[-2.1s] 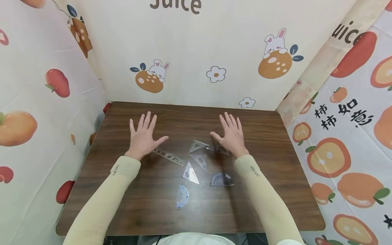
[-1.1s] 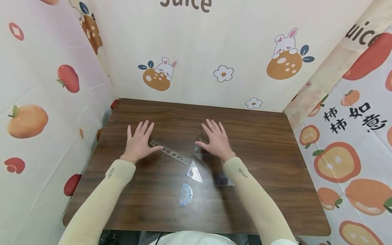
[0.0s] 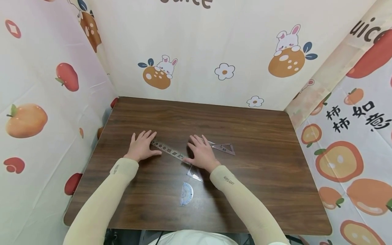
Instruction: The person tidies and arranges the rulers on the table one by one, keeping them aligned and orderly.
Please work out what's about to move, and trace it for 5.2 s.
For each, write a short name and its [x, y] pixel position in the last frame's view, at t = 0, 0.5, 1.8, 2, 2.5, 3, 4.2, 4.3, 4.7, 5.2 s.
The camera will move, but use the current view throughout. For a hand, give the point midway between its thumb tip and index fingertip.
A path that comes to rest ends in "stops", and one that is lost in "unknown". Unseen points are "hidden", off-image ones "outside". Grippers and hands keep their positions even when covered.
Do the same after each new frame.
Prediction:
straight stencil ruler: [170, 151] [170, 151] [172, 153] [174, 153] [179, 144] [184, 137] [185, 134] [184, 134] stops
left hand: [157, 143] [160, 144] [160, 153] [161, 154] [166, 148] [174, 143] [180, 139] stops
right hand: [185, 152] [183, 156] [182, 155] [183, 154] [189, 144] [195, 134] [196, 126] stops

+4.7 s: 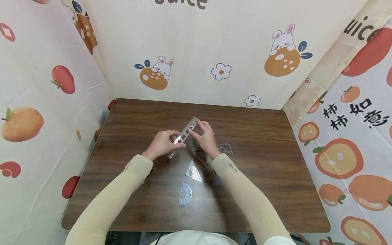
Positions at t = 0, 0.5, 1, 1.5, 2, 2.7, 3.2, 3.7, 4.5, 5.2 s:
straight stencil ruler: [183, 137] [183, 137] [181, 133] [176, 131] [168, 133] [150, 139] [139, 141] [132, 144] [130, 147] [130, 148]
left hand: [182, 140] [181, 139] [178, 136] [173, 134] [164, 136] [145, 143] [133, 144] [125, 148] [123, 150] [122, 151]
right hand: [193, 125] [192, 124] [187, 127] [178, 133] [169, 135] [151, 140] [137, 141] [131, 144] [128, 147] [129, 147]

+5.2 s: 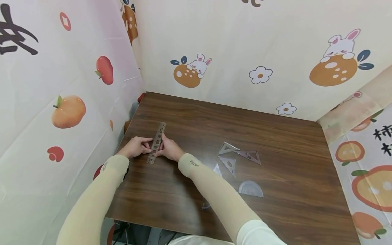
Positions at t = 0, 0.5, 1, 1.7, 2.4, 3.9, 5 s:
left hand: [150, 145] [152, 143] [163, 138] [191, 135] [216, 137] [229, 161] [228, 165]
right hand: [157, 143] [164, 142] [178, 135] [213, 131] [237, 135] [240, 170] [240, 170]

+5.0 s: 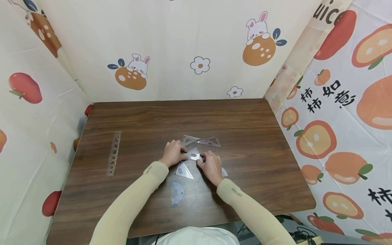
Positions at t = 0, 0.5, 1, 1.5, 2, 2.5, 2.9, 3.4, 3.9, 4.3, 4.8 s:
clear gray triangle set square: [193, 154] [192, 150] [179, 144] [156, 145] [133, 154] [124, 158] [122, 164] [121, 167] [120, 167] stops
left hand: [188, 157] [186, 152] [173, 147] [151, 148] [131, 156] [123, 162] [121, 167] [121, 170] stops
right hand: [199, 159] [198, 154] [185, 147] [164, 147] [145, 155] [136, 160] [135, 165] [134, 168] stops

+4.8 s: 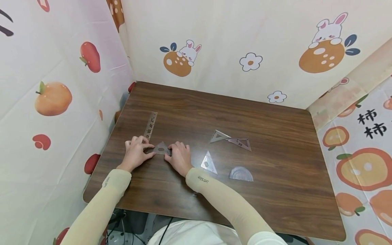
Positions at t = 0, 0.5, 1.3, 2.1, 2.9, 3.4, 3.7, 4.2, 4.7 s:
clear gray triangle set square: [161, 149] [161, 149] [161, 149] [172, 151] stops
left hand: [153, 151] [153, 151] [153, 150] [177, 142] [196, 144] [202, 152] [204, 159] [205, 161] [203, 158]
right hand: [166, 152] [166, 151] [168, 149] [194, 139] [216, 138] [224, 148] [222, 156] [220, 162] [217, 163]

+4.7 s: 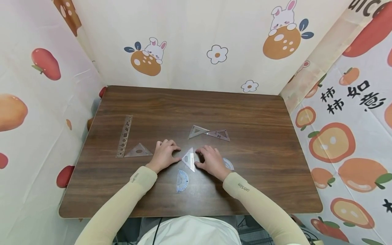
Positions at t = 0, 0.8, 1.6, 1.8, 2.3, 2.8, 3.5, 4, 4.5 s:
clear shiny triangle set square: [189, 159] [193, 156] [193, 155] [194, 154] [193, 152] [192, 152] [182, 142] [173, 140] [168, 145]
left hand: [181, 156] [186, 148] [189, 158] [188, 157] [189, 156] [189, 154] [178, 144] [168, 142] [164, 147]
right hand: [195, 158] [201, 151] [201, 153] [201, 154] [200, 154] [198, 153] [188, 144] [178, 143] [174, 148]

